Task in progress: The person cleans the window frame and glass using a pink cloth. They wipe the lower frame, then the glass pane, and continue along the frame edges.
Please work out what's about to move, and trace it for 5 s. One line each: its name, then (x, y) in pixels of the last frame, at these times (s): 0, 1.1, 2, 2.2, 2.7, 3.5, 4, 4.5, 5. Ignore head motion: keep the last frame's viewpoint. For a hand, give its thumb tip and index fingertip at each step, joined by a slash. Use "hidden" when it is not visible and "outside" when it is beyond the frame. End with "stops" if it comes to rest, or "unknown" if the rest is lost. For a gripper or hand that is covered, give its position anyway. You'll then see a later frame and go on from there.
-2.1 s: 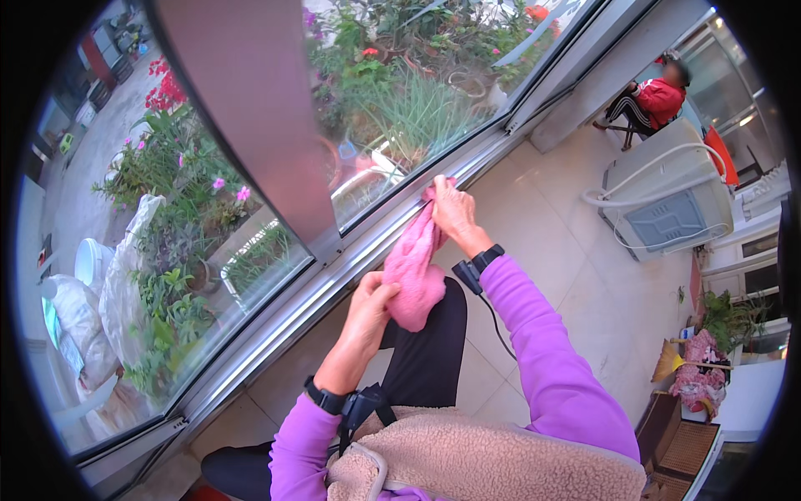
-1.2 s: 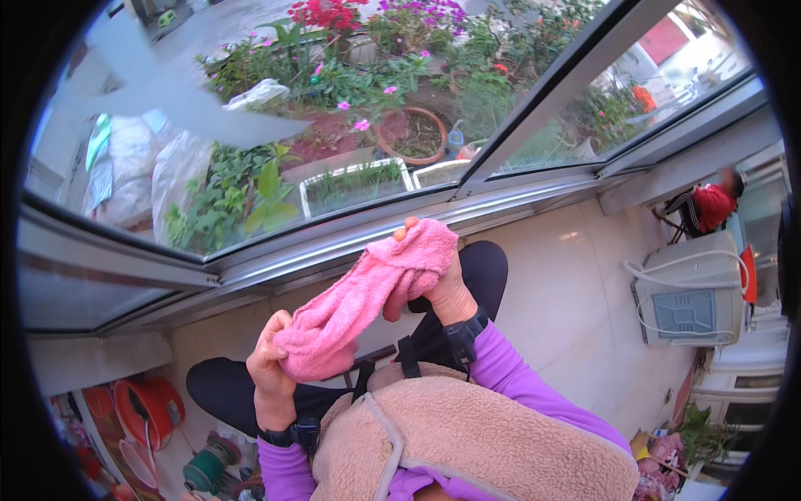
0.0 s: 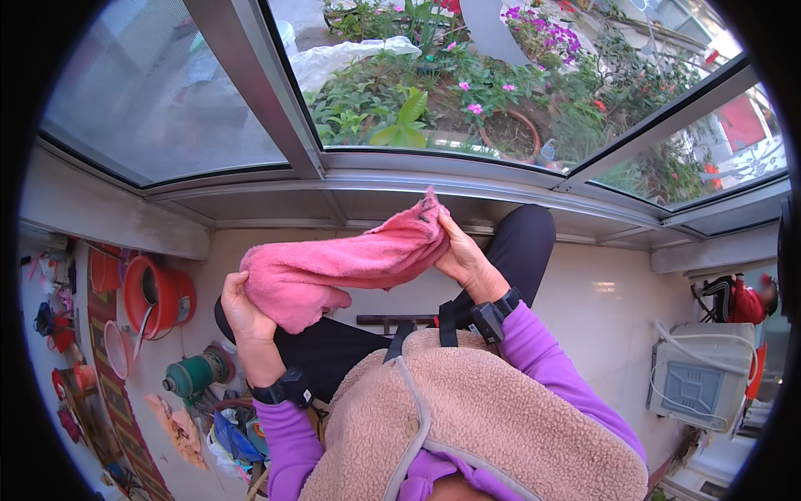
pink cloth: (344, 266) (343, 256) (370, 276) (370, 283) (363, 295) (360, 292) (342, 277) (377, 271) (398, 248)
left hand: (241, 273)/(255, 255) (271, 261)/(278, 237) (365, 271)/(364, 253) (352, 268)/(360, 254) (348, 267)/(362, 253) (350, 269)/(360, 259) (305, 235)/(320, 230) (364, 279)/(356, 230) (348, 231)/(367, 215)
right hand: (441, 210)/(418, 211) (442, 226)/(419, 222) (403, 227)/(379, 235) (404, 222)/(390, 219) (372, 261)/(364, 248) (391, 228)/(390, 229) (361, 296)/(351, 263) (378, 234)/(358, 243) (427, 212)/(386, 223)

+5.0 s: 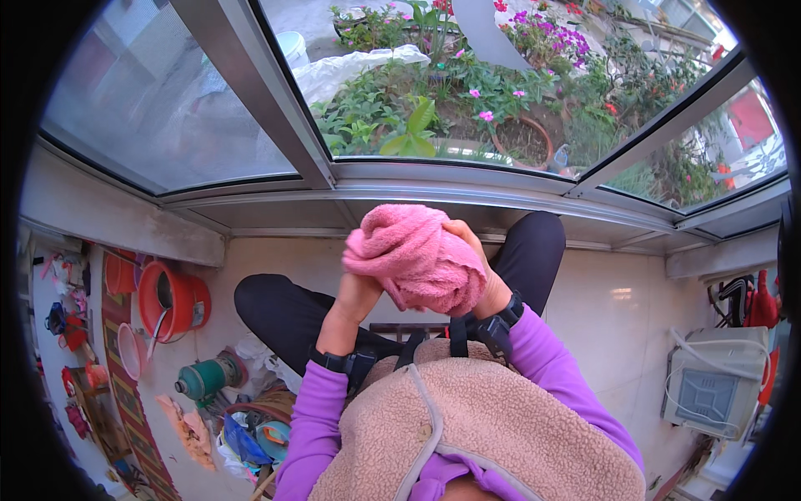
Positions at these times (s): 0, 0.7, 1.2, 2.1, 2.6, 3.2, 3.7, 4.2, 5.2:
pink cloth: (414, 257) (429, 227) (396, 186) (464, 191) (598, 214) (650, 233) (612, 225) (435, 201) (314, 242)
left hand: (365, 240)/(383, 224) (361, 251)/(362, 229) (325, 265)/(327, 258) (363, 260)/(366, 257) (381, 253)/(383, 251) (391, 248)/(393, 248) (400, 249)/(403, 249) (376, 252)/(381, 248) (308, 236)/(295, 225)
right hand: (442, 221)/(402, 232) (447, 224)/(446, 196) (397, 216)/(388, 187) (464, 221)/(461, 198) (596, 233)/(602, 222) (658, 235)/(659, 228) (617, 229)/(619, 220) (458, 222)/(453, 202) (265, 121)/(243, 102)

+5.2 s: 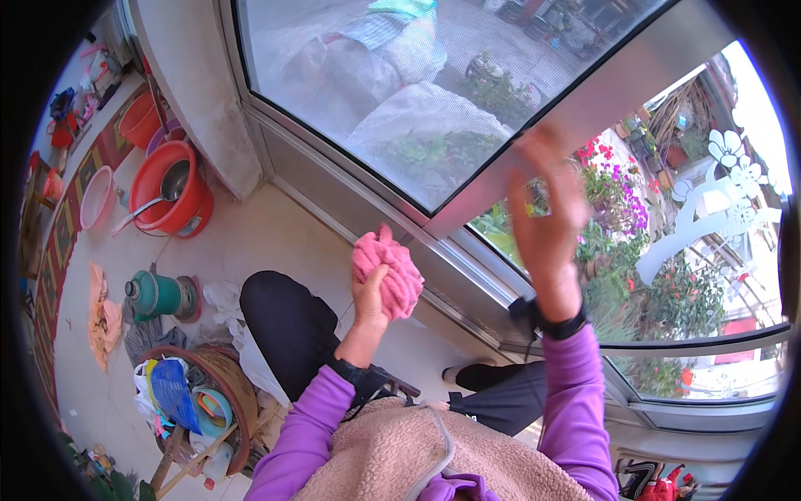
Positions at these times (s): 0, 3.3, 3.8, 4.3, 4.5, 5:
pink cloth: (388, 272) (293, 197) (339, 193) (316, 204) (319, 183) (278, 151)
left hand: (391, 265)/(377, 242) (302, 200)/(299, 198) (351, 196)/(341, 192) (308, 196)/(313, 197) (310, 185)/(317, 179) (272, 145)/(281, 145)

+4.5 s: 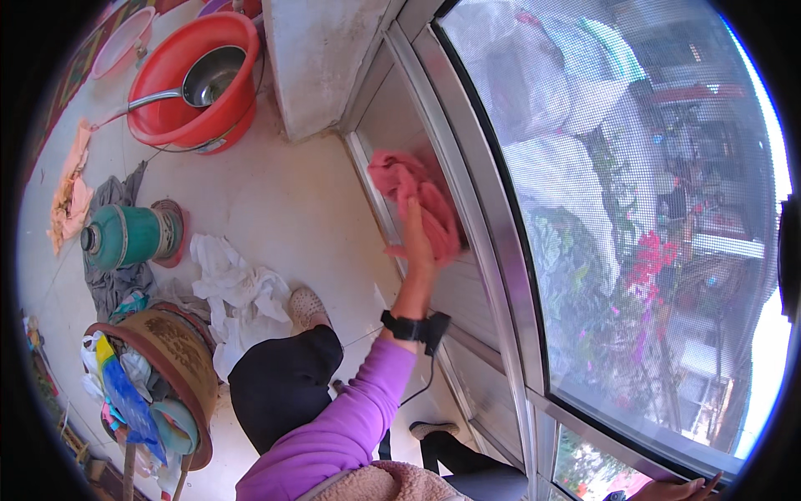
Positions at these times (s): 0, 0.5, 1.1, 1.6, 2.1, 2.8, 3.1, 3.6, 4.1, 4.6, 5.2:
pink cloth: (417, 200) (390, 124) (412, 67) (409, 53) outside (375, 183) (356, 153) (396, 263) (421, 317) (441, 308) (421, 177)
left hand: (406, 201)/(414, 188) (388, 112)/(396, 116) (442, 57)/(425, 45) (430, 33)/(419, 26) unknown
right hand: (698, 475)/(710, 479) (698, 476)/(719, 468) (699, 483)/(720, 462) (696, 480)/(714, 458) (697, 480)/(714, 456) (692, 474)/(712, 472) (690, 473)/(712, 479) (689, 470)/(708, 486) (694, 462)/(711, 481) (696, 476)/(707, 471) (697, 485)/(709, 462)

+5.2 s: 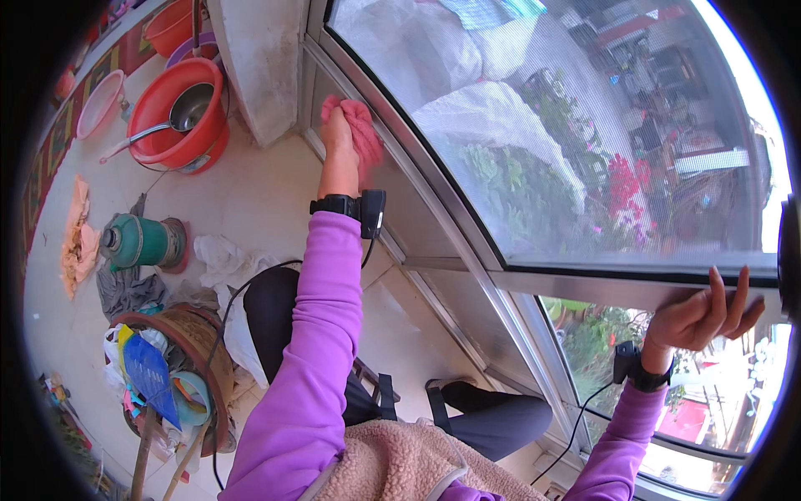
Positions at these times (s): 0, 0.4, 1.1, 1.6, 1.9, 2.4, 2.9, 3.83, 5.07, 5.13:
pink cloth: (354, 132) (377, 158) (413, 247) (401, 248) (416, 220) (358, 177) (348, 120) (379, 205) (414, 232) (423, 246)
left hand: (337, 102)/(338, 92) (366, 130)/(364, 117) (409, 235)/(407, 236) (394, 234)/(398, 240) (426, 225)/(423, 216) (360, 164)/(368, 167) (349, 117)/(346, 110) (355, 175)/(372, 175) (438, 219)/(418, 215) (450, 238)/(430, 233)
right hand: (716, 300)/(714, 266) (715, 290)/(708, 255) (716, 303)/(717, 273) (718, 298)/(727, 296) (717, 314)/(720, 282) (717, 313)/(724, 285) (722, 322)/(728, 287) (716, 310)/(718, 289) (690, 276)/(699, 271) (689, 289)/(701, 286)

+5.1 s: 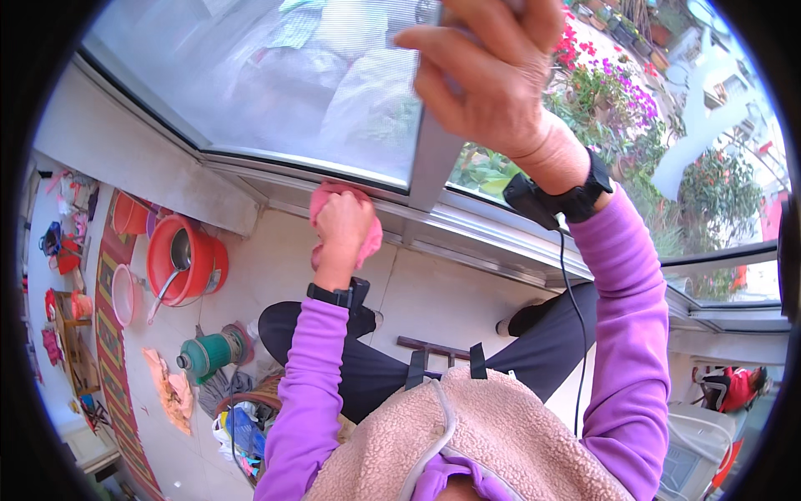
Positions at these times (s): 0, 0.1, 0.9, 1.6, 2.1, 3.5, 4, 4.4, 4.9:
pink cloth: (348, 219) (361, 224) (491, 300) (467, 292) (459, 278) (438, 285) (433, 286) (425, 282) (476, 297)
left hand: (355, 197)/(345, 206) (374, 203)/(362, 210) (497, 282)/(498, 272) (457, 271)/(463, 265) (451, 270)/(448, 256) (416, 252)/(432, 253) (416, 251)/(433, 252) (402, 250)/(420, 251) (460, 262)/(478, 267)
right hand: (443, 50)/(420, 40) (453, 61)/(428, 47) (520, 294)/(510, 293) (492, 268)/(490, 265) (482, 234)/(481, 228) (433, 230)/(432, 222) (432, 233)/(433, 228) (418, 229)/(422, 226) (475, 245)/(479, 238)

